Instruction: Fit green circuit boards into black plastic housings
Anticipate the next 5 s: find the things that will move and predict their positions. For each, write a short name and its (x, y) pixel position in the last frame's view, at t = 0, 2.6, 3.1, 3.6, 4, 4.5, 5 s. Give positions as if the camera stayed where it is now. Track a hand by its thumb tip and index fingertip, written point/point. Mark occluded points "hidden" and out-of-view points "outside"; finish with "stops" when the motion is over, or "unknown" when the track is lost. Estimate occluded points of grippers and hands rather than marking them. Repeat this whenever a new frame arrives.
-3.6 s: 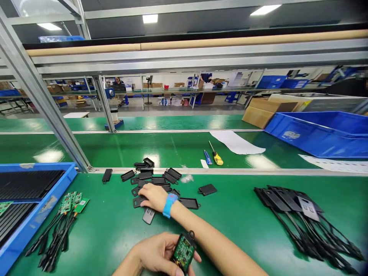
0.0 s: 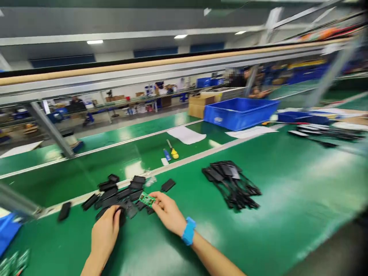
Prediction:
green circuit board with cables: (147, 200) hidden hidden (140, 209) (137, 228) (137, 234) (135, 234)
black plastic housing: (115, 214) hidden hidden hidden (129, 228) (129, 233) (127, 233)
right hand: (154, 205)/(149, 198) (142, 219)/(137, 209) unknown

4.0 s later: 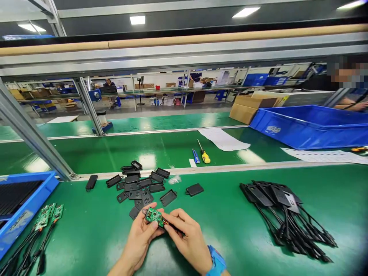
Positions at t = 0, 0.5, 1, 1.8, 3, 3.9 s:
green circuit board with cables: (155, 217) (152, 222) (150, 222) (157, 230) (162, 233) (156, 222)
black plastic housing: (153, 218) (151, 222) (150, 222) (156, 231) (162, 233) (157, 223)
flat black housing cover: (147, 199) (147, 199) (147, 199) (147, 199) (147, 199) (162, 223)
left hand: (157, 220)/(155, 206) (152, 216)/(153, 212) (150, 216)/(149, 211) (163, 233)/(166, 236) (172, 245)/(170, 232) (171, 247)/(168, 225)
right hand: (168, 225)/(159, 215) (162, 231)/(163, 228) (159, 231)/(163, 244) (163, 228)/(159, 227) unknown

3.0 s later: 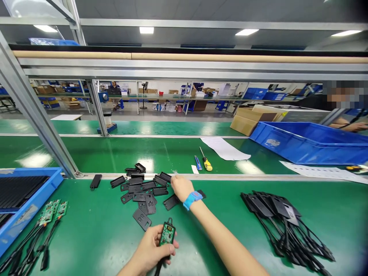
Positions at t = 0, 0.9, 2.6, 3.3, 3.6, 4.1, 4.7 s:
green circuit board with cables: (167, 235) (162, 223) hidden hidden hidden hidden hidden
black plastic housing: (167, 234) (163, 224) hidden hidden hidden hidden hidden
flat black housing cover: (151, 205) (169, 224) hidden hidden hidden hidden hidden
green circuit board with cables: (62, 209) (62, 209) (62, 209) (155, 200) (153, 210) (159, 203) (155, 214)
black plastic housing: (118, 182) (118, 182) (118, 182) (118, 182) (119, 184) (149, 210) (154, 213)
left hand: (179, 247)/(174, 234) (178, 248)/(174, 227) (117, 226)/(122, 214) (119, 218)/(123, 209) (118, 188)/(118, 174) (153, 206)/(156, 203) (156, 215)/(153, 200)

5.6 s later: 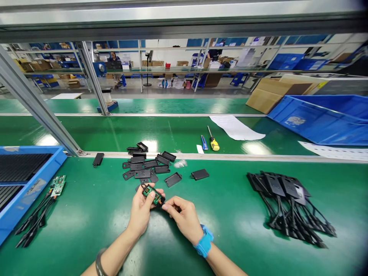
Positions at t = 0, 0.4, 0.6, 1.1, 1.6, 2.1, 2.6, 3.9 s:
green circuit board with cables: (153, 195) (151, 197) (153, 195) (159, 204) (160, 206) (169, 216) (171, 228) hidden
black plastic housing: (152, 195) (151, 197) (153, 196) (159, 205) (160, 206) (169, 216) (170, 227) (167, 201)
flat black housing cover: (143, 194) (143, 194) (143, 194) (143, 194) (143, 194) (143, 194) (144, 198) (167, 202)
left hand: (155, 191)/(153, 186) (154, 193)/(151, 189) (156, 192)/(152, 188) (164, 209)/(168, 207) (162, 213)/(168, 212) (175, 219)/(175, 217) (167, 240)/(181, 227) (177, 222)/(173, 203)
right hand: (162, 204)/(166, 212) (161, 201)/(166, 211) (161, 201)/(167, 211) (167, 203)/(161, 201) (166, 203)/(163, 206) (179, 161)/(179, 166) (146, 195)/(145, 185) (171, 194)/(173, 192)

